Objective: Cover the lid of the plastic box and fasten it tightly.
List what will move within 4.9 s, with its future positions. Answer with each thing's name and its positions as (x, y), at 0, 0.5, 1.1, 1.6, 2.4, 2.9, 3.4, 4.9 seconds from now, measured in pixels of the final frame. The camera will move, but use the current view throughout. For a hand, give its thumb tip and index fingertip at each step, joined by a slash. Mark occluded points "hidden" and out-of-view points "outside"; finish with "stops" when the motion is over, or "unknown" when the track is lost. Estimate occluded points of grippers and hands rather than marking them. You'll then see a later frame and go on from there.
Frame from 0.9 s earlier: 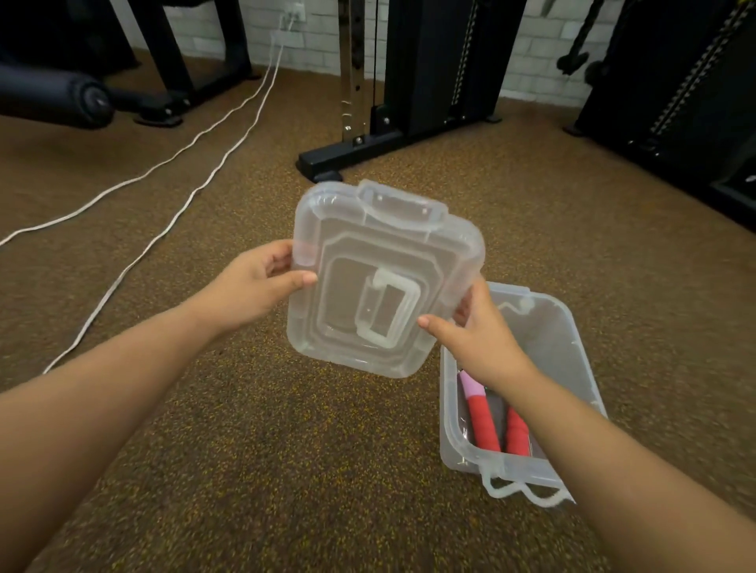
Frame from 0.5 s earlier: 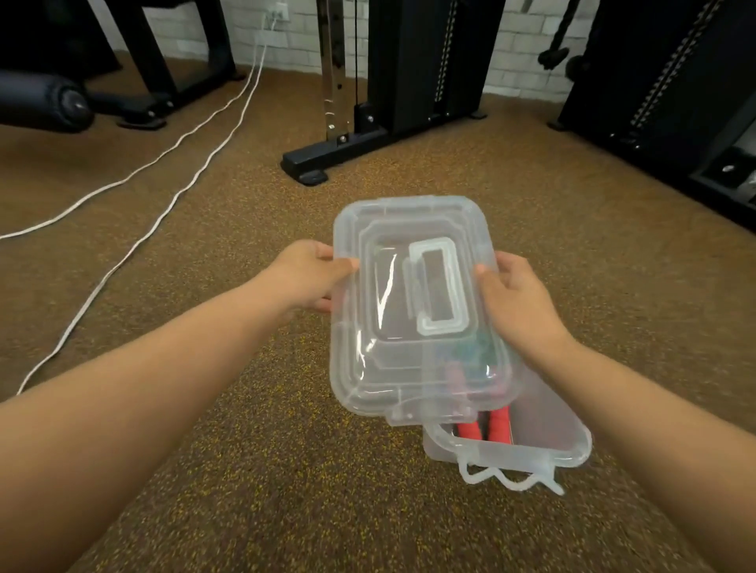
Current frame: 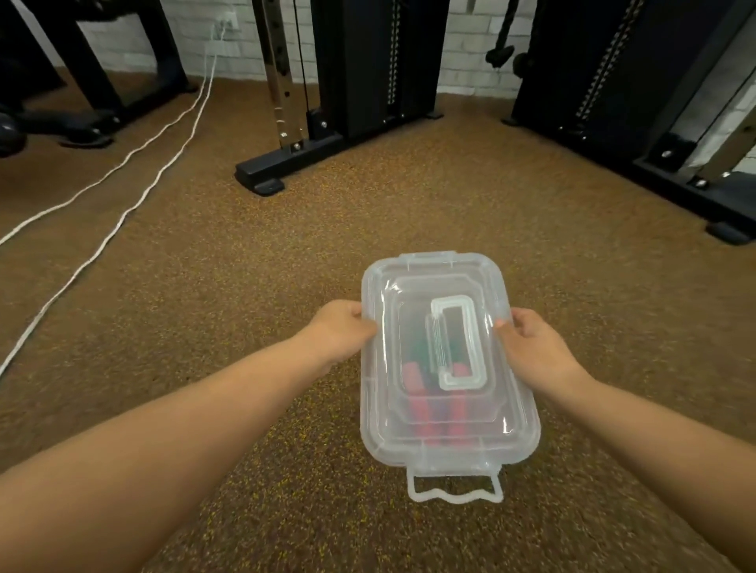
clear plastic lid with handle: (444, 352) (450, 360) (446, 359) (448, 362) (447, 362) (445, 362) (447, 360) (446, 367)
left hand: (376, 328)/(386, 326) (385, 327)/(398, 323) (388, 328)/(382, 337) (386, 325)/(377, 311) (447, 490)/(457, 384) (442, 484)/(453, 387) (444, 434)/(446, 356) (463, 297)/(415, 267)
right hand: (497, 317)/(498, 311) (502, 325)/(495, 326) (494, 328)/(484, 334) (499, 330)/(499, 316) (478, 488)/(466, 392) (480, 475)/(465, 395) (478, 425)/(461, 366) (439, 287)/(439, 273)

